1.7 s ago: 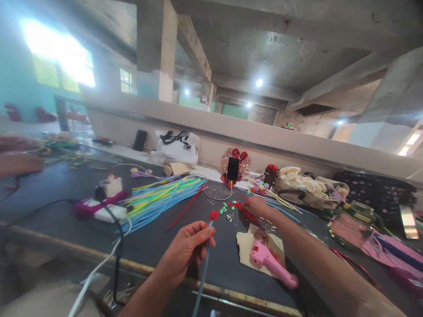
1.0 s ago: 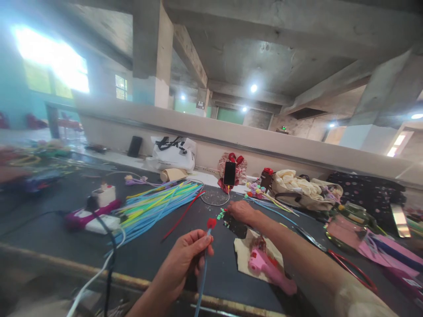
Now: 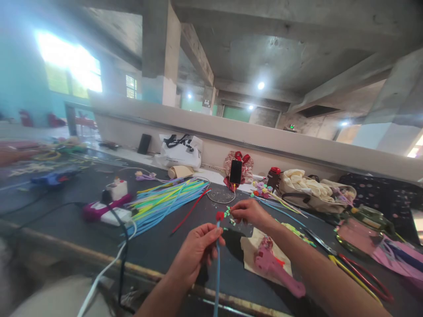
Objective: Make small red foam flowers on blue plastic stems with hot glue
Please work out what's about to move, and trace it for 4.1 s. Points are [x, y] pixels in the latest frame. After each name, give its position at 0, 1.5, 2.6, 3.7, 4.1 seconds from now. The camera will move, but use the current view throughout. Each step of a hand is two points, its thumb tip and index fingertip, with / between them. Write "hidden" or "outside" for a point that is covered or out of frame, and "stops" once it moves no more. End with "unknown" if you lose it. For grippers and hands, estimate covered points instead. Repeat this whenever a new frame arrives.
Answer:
blue stem with red flower: [219, 260] [228, 272] [222, 269] [220, 276] [236, 279]
small green foam piece: [227, 212] [235, 241] [228, 235] [232, 242] [248, 240]
left hand: [224, 229]/[221, 240] [234, 244]/[230, 257] [228, 237]/[226, 247] [234, 244]/[229, 251] [253, 252]/[254, 259]
right hand: [230, 214]/[230, 216] [236, 241]/[236, 249] [232, 232]/[232, 244] [279, 279]/[271, 267] [275, 270]/[270, 258]

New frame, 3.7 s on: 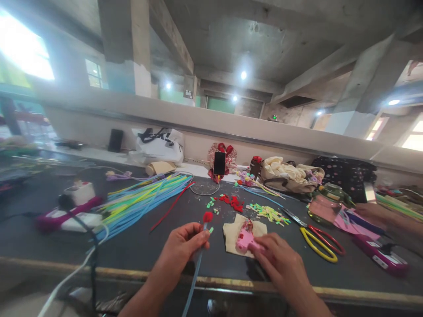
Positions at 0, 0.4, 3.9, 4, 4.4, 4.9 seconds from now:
blue stem with red flower: [198, 264] [218, 263] [204, 252] stops
small green foam piece: [211, 231] [229, 227] hidden hidden hidden hidden
left hand: [213, 232]/[208, 240] [234, 237]/[234, 243] [208, 227]/[207, 240] stops

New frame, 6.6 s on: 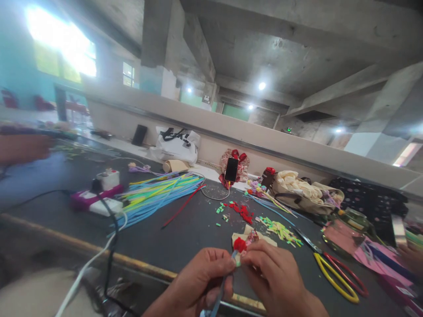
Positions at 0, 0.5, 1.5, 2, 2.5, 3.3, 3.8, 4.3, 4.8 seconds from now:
blue stem with red flower: [223, 284] [218, 298] [210, 300] [209, 301] [209, 294] [221, 259] [222, 257] [223, 257] [210, 257]
small green foam piece: [237, 260] [248, 262] [243, 265] [242, 266] [241, 257] [229, 236] [231, 235] [230, 235] [216, 222]
left hand: [236, 262]/[230, 275] [242, 276]/[239, 289] [238, 275]/[241, 288] [237, 271]/[240, 285] [238, 263]/[237, 277] [226, 246]/[228, 256] [226, 245]/[227, 256] [227, 244]/[226, 254] [218, 234]/[218, 238]
right hand: [247, 262]/[244, 266] [254, 259]/[254, 263] [250, 265]/[248, 271] [251, 265]/[247, 273] [254, 258]/[247, 257] [227, 241]/[240, 216] [230, 236]/[237, 217] [228, 235]/[234, 218] [231, 239]/[235, 223]

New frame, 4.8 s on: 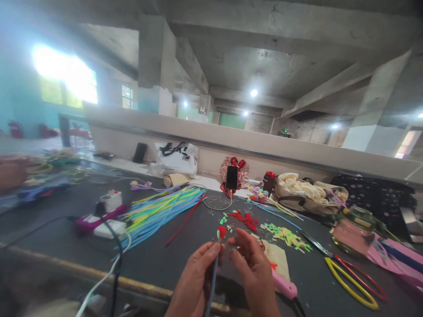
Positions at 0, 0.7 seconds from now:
blue stem with red flower: [215, 271] [216, 286]
pink hot glue gun: [275, 276] [267, 270]
left hand: [221, 246]/[222, 251] [230, 251]/[229, 258]
right hand: [234, 250]/[237, 233] [279, 282]/[274, 268]

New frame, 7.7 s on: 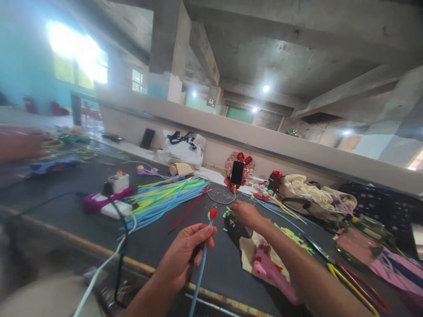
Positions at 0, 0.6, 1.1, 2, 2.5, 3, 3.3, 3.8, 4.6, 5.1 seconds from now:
blue stem with red flower: [203, 262] [207, 263] [208, 261] [211, 264] [221, 266] stops
small green foam piece: [209, 216] [213, 219] [212, 220] [215, 220] [223, 227] stops
left hand: [215, 228]/[215, 235] [219, 231]/[219, 239] [219, 232]/[219, 239] [221, 234]/[218, 246] [233, 243]/[227, 258] stops
right hand: [232, 215]/[232, 211] [245, 210]/[244, 207] [247, 210]/[247, 207] [236, 209]/[236, 209] [235, 251]/[231, 244] [259, 212]/[258, 210] [273, 218]/[272, 216] [266, 214]/[265, 213] [276, 220]/[275, 217] [271, 215]/[270, 214]

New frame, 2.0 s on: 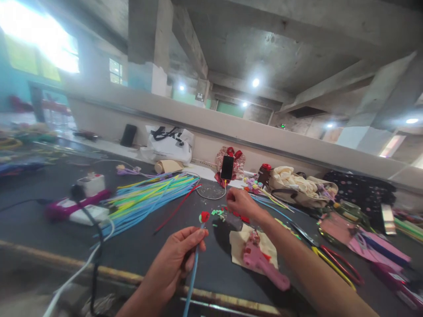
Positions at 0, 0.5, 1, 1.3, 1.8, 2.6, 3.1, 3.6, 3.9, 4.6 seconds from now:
blue stem with red flower: [196, 263] [206, 264] [208, 264] [208, 264] [206, 263] [206, 263] [207, 266] [209, 270] [210, 272] [207, 276]
small green foam piece: [200, 217] [209, 224] [210, 227] [211, 226] [209, 225] [209, 225] [210, 226] [208, 223] [209, 227] [209, 227]
small green foam piece: hidden hidden hidden hidden hidden hidden [259, 205] [218, 238] [218, 241] [217, 242]
left hand: [206, 231]/[204, 244] [219, 240]/[213, 255] [219, 239]/[215, 257] [219, 236]/[215, 255] [216, 235]/[214, 257] [217, 236]/[214, 257] [218, 237]/[215, 257] [214, 236]/[214, 253] [216, 238]/[216, 254] [215, 241]/[213, 256]
right hand: [225, 204]/[225, 203] [222, 247]/[217, 241] [248, 204]/[247, 203] [262, 210]/[261, 207] [255, 206]/[254, 205] [264, 211]/[264, 209] [259, 206]/[259, 206] [220, 243]/[222, 236] [218, 246]/[220, 240] [223, 241]/[219, 241]

